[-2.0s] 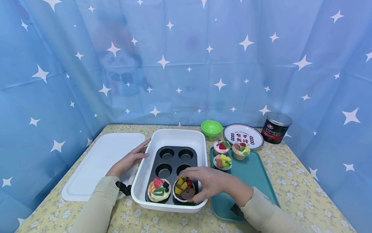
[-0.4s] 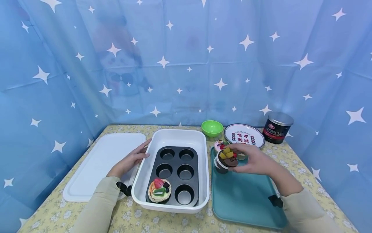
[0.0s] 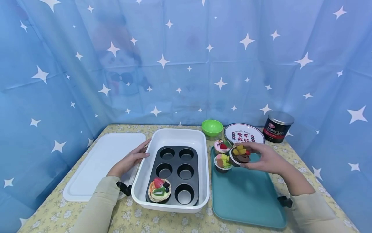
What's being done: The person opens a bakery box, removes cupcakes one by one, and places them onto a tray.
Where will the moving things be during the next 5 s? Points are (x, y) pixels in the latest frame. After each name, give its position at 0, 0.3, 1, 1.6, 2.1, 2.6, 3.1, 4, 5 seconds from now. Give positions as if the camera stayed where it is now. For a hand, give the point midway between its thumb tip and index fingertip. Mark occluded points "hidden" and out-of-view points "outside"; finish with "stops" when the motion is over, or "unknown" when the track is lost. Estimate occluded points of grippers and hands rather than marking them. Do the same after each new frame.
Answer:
chocolate cupcake with yellow fruit topping: (239, 155) (245, 155) (245, 160) (244, 164) stops
right hand: (245, 156) (250, 156) (251, 161) (249, 164) (250, 163) (251, 162) (237, 156) (169, 185) (164, 190)

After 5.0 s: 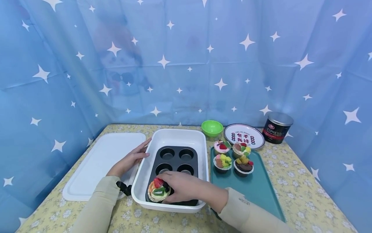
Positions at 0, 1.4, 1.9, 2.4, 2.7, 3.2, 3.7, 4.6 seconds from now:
cream cupcake with strawberry and green topping: (159, 190) (159, 190) (159, 189) (160, 188) (161, 189) (160, 184) (166, 176) (192, 165)
right hand: (163, 190) (163, 192) (163, 189) (165, 189) (165, 189) (164, 183) (171, 175) (197, 166)

